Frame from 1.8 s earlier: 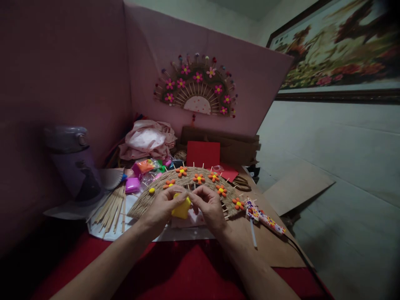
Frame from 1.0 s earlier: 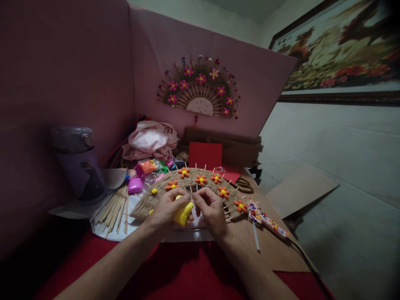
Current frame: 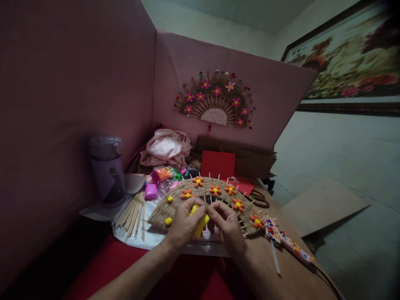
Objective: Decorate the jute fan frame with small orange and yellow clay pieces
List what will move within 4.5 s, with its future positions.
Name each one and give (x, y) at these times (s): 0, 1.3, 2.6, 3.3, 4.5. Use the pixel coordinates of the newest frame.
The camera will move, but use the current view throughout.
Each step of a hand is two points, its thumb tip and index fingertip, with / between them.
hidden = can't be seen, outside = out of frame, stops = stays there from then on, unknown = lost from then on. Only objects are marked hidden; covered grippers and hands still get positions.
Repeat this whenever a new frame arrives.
yellow clay packet: (201, 220) (202, 222) (202, 220) (201, 220) (210, 207)
left hand: (209, 205)/(206, 210) (207, 203)/(203, 210) (205, 200)/(204, 208) (204, 200)/(203, 208) (206, 201)/(209, 200)
right hand: (209, 208)/(210, 216) (208, 209)/(210, 217) (209, 208)/(212, 216) (208, 208)/(210, 217) (221, 197)/(221, 207)

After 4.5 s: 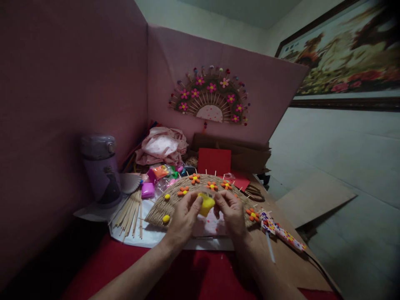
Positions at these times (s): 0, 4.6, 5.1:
yellow clay packet: (206, 203) (211, 170) (211, 170)
jute fan with orange flowers: (204, 190) (209, 205) (208, 195)
right hand: (217, 193)/(218, 203) (241, 179)/(243, 179) (219, 173)/(221, 176)

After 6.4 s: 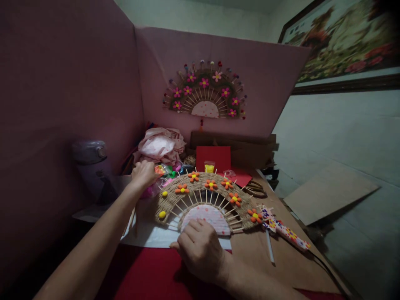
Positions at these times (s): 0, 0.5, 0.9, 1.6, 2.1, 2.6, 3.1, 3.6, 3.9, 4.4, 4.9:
orange clay packet: (159, 170) (168, 160) (195, 191) (186, 197) (187, 206) stops
left hand: (161, 174)/(156, 171) (171, 166)/(166, 164) (193, 199)/(197, 192) (192, 193)/(190, 191) (196, 197)/(190, 201) (197, 200)/(194, 206) (196, 197)/(190, 205) (198, 199)/(191, 208) (193, 192)/(190, 203) (194, 197)/(192, 193) (191, 193)/(189, 197)
right hand: (173, 243)/(183, 247) (175, 242)/(186, 247) (214, 199)/(215, 188) (207, 201)/(199, 198) (199, 207)/(200, 208) (199, 205)/(204, 205) (203, 207)/(199, 206) (202, 204)/(205, 203) (204, 203)/(203, 200) (202, 202)/(200, 198) (201, 208)/(195, 199)

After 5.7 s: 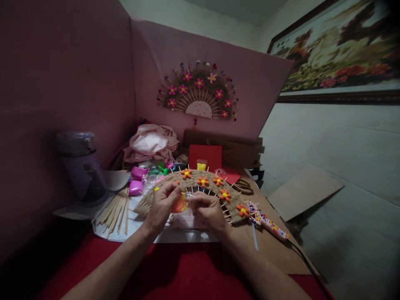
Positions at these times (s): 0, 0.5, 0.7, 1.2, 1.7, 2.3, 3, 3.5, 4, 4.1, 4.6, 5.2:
left hand: (183, 187)/(180, 195) (184, 187)/(181, 195) (183, 187)/(179, 194) (183, 189)/(180, 196) (182, 188)/(181, 193) (183, 188)/(181, 194) (182, 188)/(180, 192) (185, 189)/(182, 191) (181, 188)/(180, 191) (181, 188)/(179, 191) (178, 186)/(179, 189) (184, 187)/(182, 186)
right hand: (191, 206)/(187, 200) (190, 208)/(185, 203) (191, 207)/(186, 200) (191, 210)/(183, 200) (189, 209)/(187, 202) (189, 212)/(188, 206) (188, 211)/(183, 201) (188, 213)/(184, 209) (187, 213)/(180, 206) (187, 214)/(181, 210) (190, 215)/(178, 207) (195, 206)/(187, 194)

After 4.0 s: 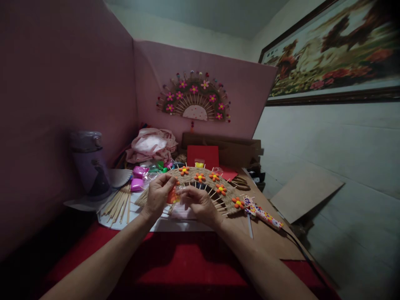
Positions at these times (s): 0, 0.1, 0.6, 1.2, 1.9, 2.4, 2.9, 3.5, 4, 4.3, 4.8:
orange clay packet: (173, 195) (173, 195) (173, 193) (175, 186) (174, 186) (175, 186) (174, 187) stops
right hand: (183, 201)/(176, 194) (183, 202)/(177, 198) (186, 203)/(174, 196) (191, 197)/(183, 185) (188, 193)/(181, 186) (186, 194)/(178, 183) (183, 196)/(175, 185) (183, 197)/(176, 185) (182, 193)/(179, 192) (181, 195)/(176, 195) (181, 195)/(177, 199)

